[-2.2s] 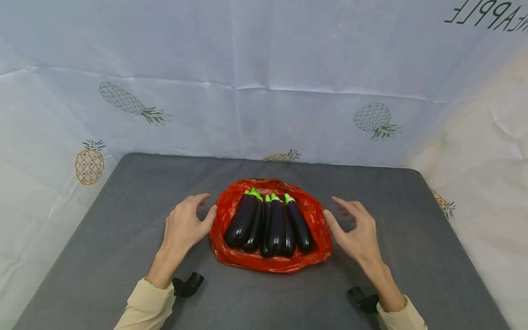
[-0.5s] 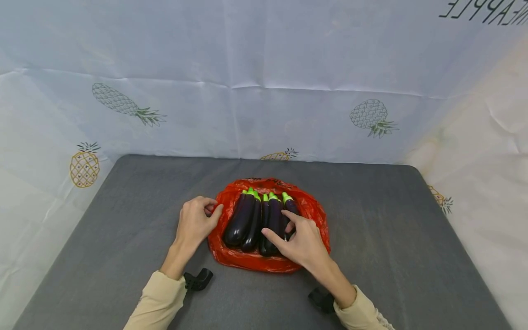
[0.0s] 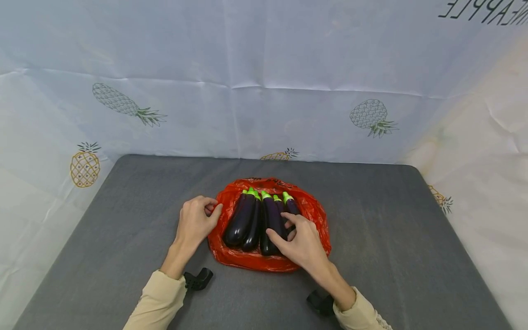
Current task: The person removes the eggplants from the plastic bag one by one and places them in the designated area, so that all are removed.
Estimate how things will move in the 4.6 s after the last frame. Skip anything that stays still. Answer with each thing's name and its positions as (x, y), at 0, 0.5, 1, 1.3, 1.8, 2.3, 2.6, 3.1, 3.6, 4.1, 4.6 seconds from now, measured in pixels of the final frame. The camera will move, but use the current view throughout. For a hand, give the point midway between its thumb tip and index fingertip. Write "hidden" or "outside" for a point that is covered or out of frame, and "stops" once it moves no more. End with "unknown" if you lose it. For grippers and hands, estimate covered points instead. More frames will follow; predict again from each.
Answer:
purple eggplant with green stem: (275, 221) (279, 216) (295, 204) (305, 201) (326, 197) (340, 199) (342, 202) (343, 207) stops
right hand: (273, 226) (280, 224) (298, 212) (308, 210) (330, 205) (343, 205) (346, 206) (348, 211) stops

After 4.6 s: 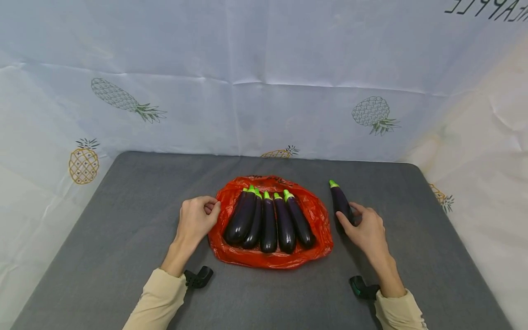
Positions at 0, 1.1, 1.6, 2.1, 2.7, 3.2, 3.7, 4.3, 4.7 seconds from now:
right hand: (347, 211) (320, 203) (305, 206) (293, 208) (269, 212) (252, 211) (247, 209) (243, 206) (240, 209)

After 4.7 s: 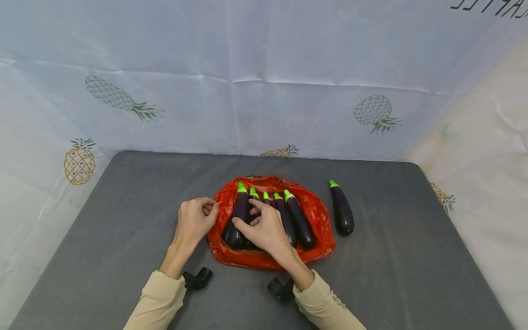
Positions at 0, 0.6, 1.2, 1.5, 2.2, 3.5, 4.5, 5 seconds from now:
purple eggplant with green stem: (240, 214) (243, 208) (251, 206) (253, 207) (255, 207) (285, 198) (320, 195) (351, 192)
right hand: (240, 210) (241, 209) (248, 208) (250, 209) (253, 208) (285, 200) (323, 196) (355, 193)

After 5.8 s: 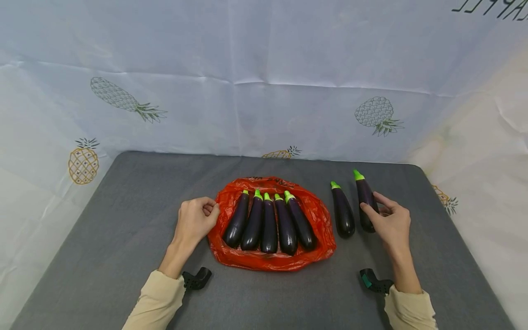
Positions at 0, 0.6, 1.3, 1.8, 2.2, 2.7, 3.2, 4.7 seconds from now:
right hand: (372, 201) (372, 204) (367, 206) (364, 206) (364, 205) (366, 205) (367, 198) (319, 208)

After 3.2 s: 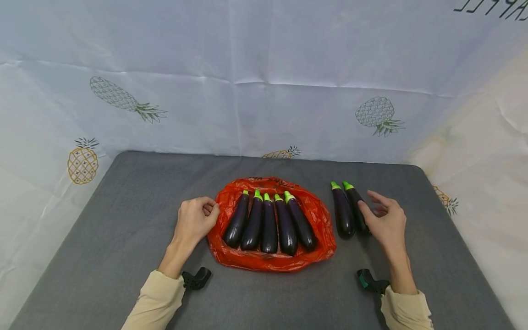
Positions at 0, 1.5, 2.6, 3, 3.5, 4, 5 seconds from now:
right hand: (367, 199) (319, 209) (305, 218) (304, 220) (303, 222) (301, 224) (304, 218)

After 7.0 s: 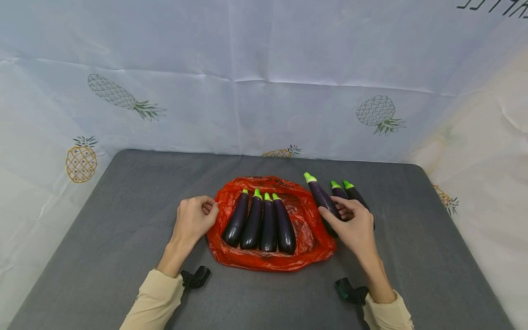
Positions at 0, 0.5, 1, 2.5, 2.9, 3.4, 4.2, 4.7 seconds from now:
purple eggplant with green stem: (326, 204) (340, 195) (355, 193) (377, 197) (375, 199) stops
right hand: (328, 206) (344, 199) (358, 195) (384, 198) (383, 202) stops

